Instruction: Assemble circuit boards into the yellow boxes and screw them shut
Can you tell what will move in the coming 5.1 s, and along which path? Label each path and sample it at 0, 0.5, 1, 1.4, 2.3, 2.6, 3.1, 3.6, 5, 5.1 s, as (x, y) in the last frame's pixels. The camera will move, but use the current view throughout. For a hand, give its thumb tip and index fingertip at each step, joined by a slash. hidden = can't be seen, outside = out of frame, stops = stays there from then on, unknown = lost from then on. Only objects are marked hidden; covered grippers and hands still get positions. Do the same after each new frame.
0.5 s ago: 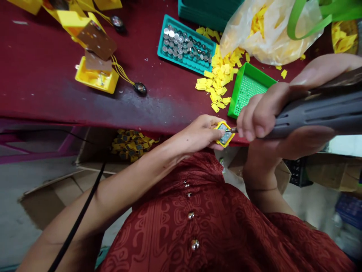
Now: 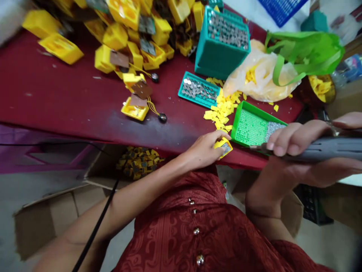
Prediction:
electric screwdriver: (311, 142) (341, 136) stops
yellow plastic box: (223, 147) (188, 135) (178, 126) (173, 124) (174, 126) (174, 124) (179, 125) (177, 116) (179, 128) (180, 128)
button cell battery: hidden hidden hidden hidden (178, 120) (179, 123) (188, 114) hidden (220, 142) (220, 142)
left hand: (225, 150)/(230, 141) (200, 133)/(197, 124) (184, 123)/(184, 116) (172, 117)/(178, 115) (180, 123)/(180, 118) (182, 125)/(179, 115) (181, 126)/(180, 117) (181, 117)/(178, 107) (183, 124)/(183, 119) (184, 125)/(184, 120)

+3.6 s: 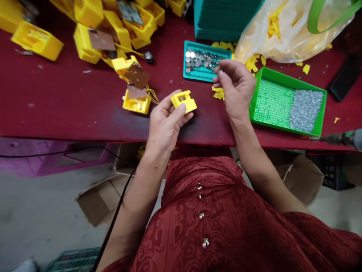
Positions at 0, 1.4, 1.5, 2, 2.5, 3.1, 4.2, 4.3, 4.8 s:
yellow plastic box: (184, 102) (189, 116) (190, 115) (190, 117) (192, 118) (190, 116) (197, 118) (199, 119) (195, 121)
button cell battery: hidden (236, 124) (236, 124) hidden hidden (222, 122) (199, 117) (200, 117) (202, 120)
left hand: (188, 102)/(183, 89) (193, 111)/(192, 105) (194, 112)/(193, 105) (193, 117)/(193, 106) (193, 118)/(192, 106) (195, 116)/(193, 106) (208, 123)/(202, 107) (209, 124)/(203, 108) (198, 116)/(196, 107)
right hand: (217, 69)/(214, 65) (246, 120)/(241, 121) (240, 121)/(237, 122) (234, 126)/(232, 129) (237, 129)/(234, 133) (226, 122)/(219, 125) (202, 117)/(204, 110) (201, 119)/(206, 109) (207, 108)/(212, 105)

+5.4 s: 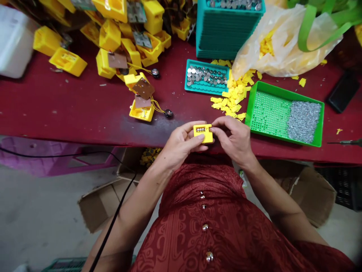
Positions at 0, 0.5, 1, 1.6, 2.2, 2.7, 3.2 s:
yellow plastic box: (203, 134) (190, 125) (196, 123) (199, 124) (196, 127) (203, 137) (220, 132)
small yellow battery cover: hidden (218, 108) (202, 115) (199, 120) (197, 122) (204, 134) (221, 129)
button cell battery: (203, 130) (189, 121) (196, 120) hidden hidden hidden hidden
left hand: (210, 135)/(207, 123) (196, 126)/(191, 113) (200, 127)/(196, 112) (204, 129)/(200, 112) (198, 121)/(199, 117) (214, 143)/(205, 127) (230, 138)/(219, 123)
right hand: (212, 126)/(211, 129) (221, 108)/(217, 111) (205, 113)/(205, 114) (206, 118)/(204, 120) (202, 120)/(204, 116) (200, 136)/(206, 134) unknown

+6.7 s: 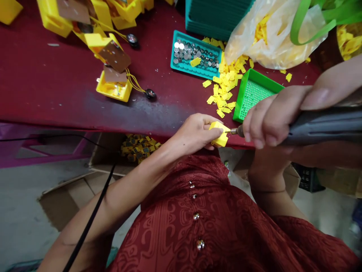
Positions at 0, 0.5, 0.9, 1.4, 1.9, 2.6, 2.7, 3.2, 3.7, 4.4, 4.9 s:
electric screwdriver: (317, 127) hidden hidden hidden hidden outside stops
yellow plastic box: (219, 134) (169, 155) hidden hidden hidden hidden hidden hidden hidden hidden hidden
yellow plastic box: (101, 44) (101, 44) (101, 44) (111, 48) (151, 69) (154, 81) (149, 71) (114, 45) (165, 96) (177, 118) (178, 117)
circuit board with wired buzzer: (115, 57) (115, 57) (115, 57) (122, 58) (155, 38) (154, 66) (154, 69) (154, 79) (164, 70) (181, 106) (181, 103)
left hand: (225, 133)/(227, 136) (171, 157)/(179, 155) (123, 129)/(128, 135) (107, 62)/(116, 45) (137, 69)/(150, 43) (151, 72)/(155, 67) (148, 69)/(151, 61) (111, 37)/(117, 28) (157, 101)/(175, 90) (174, 110)/(179, 111) (174, 110)/(180, 109)

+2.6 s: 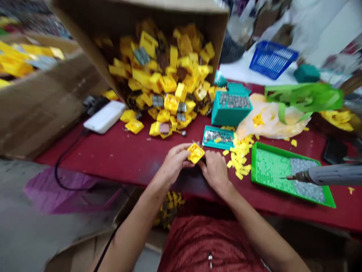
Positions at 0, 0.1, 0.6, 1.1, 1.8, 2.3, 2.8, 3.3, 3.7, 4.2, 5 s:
yellow plastic box: (196, 153) (194, 148) (182, 142) (206, 169) (208, 177) (208, 176) (210, 179) (213, 179) (215, 180) (215, 182) (203, 190)
circuit board with wired buzzer: (198, 146) (197, 147) (194, 150) (208, 156) (211, 167) (211, 165) (212, 167) (210, 164) (215, 165) (216, 167) (213, 182)
left hand: (195, 150)/(197, 145) (194, 148)/(195, 143) (182, 139)/(186, 136) (202, 171)/(211, 163) (205, 170)/(208, 171) (206, 171)/(210, 169) (210, 173)/(212, 175) (214, 178)/(216, 167) (219, 187)/(219, 170) (228, 185)/(219, 171) (217, 187)/(212, 180)
right hand: (199, 158)/(203, 159) (199, 157)/(201, 158) (198, 155)/(202, 152) (218, 145)/(203, 153) (228, 173)/(226, 173) (232, 176)/(224, 176) (227, 184)/(225, 182) (219, 183)/(217, 181) (220, 183)/(217, 183) (239, 176)/(237, 169) (218, 183)/(214, 181)

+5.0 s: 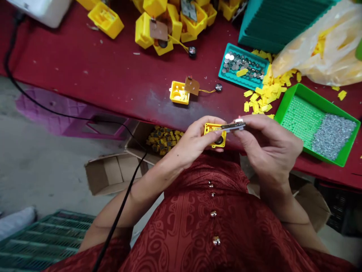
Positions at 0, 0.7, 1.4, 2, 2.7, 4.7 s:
electric screwdriver: (350, 140) (350, 140) (350, 140) (350, 140) (350, 140) outside
yellow plastic box: (215, 135) (212, 134) (216, 132) (218, 133) (219, 133) (250, 132)
circuit board with wired buzzer: (232, 127) (219, 149) (220, 134) (222, 135) (221, 136) (250, 133)
left hand: (233, 134)/(225, 126) (222, 139)/(222, 123) (223, 143)/(225, 119) (224, 146)/(226, 120) (231, 142)/(229, 122) (263, 131)/(257, 117)
right hand: (237, 129)/(232, 126) (227, 148)/(215, 148) (228, 131)/(222, 134) (231, 133)/(224, 136) (228, 131)/(225, 136) outside

